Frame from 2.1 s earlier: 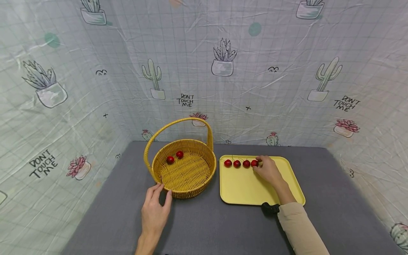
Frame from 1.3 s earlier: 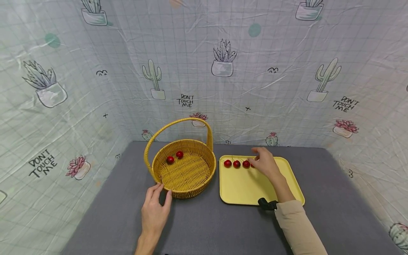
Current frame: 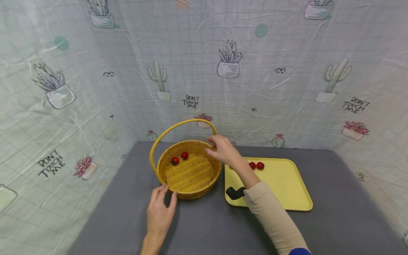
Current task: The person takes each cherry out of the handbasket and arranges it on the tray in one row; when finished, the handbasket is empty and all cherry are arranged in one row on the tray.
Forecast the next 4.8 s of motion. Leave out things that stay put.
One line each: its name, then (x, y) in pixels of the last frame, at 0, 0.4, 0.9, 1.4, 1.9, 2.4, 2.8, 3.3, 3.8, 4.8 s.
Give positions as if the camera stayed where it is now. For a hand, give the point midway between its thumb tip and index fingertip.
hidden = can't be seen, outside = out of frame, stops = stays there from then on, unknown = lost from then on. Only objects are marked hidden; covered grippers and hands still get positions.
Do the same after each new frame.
red cherry: (184, 156) (184, 156) (184, 156) (184, 156) (187, 157) (187, 156) (186, 152) (192, 148) (201, 148) (246, 151)
right hand: (204, 146) (193, 146) (185, 146) (182, 153) (184, 159) (184, 159) (183, 154) (187, 151) (196, 149) (243, 152)

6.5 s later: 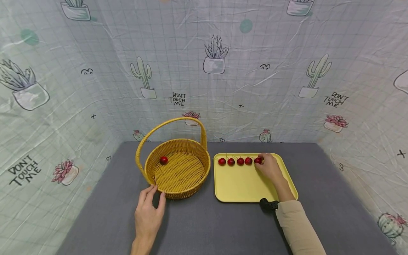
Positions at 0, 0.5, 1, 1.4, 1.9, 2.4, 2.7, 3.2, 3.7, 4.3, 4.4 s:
right hand: (256, 160) (256, 159) (254, 153) (244, 148) (225, 142) (203, 140) (189, 141) (174, 145) (170, 147) (165, 151) (164, 153)

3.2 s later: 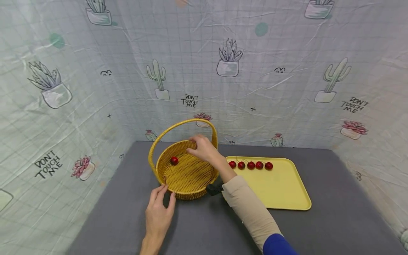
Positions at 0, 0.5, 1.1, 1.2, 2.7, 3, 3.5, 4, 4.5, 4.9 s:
red cherry: (174, 161) (174, 161) (174, 161) (174, 161) (174, 158) (177, 156) (184, 154) (196, 150) (218, 149) (241, 149)
right hand: (185, 146) (181, 147) (175, 151) (175, 153) (170, 164) (172, 161) (180, 156) (193, 152) (216, 151) (238, 151)

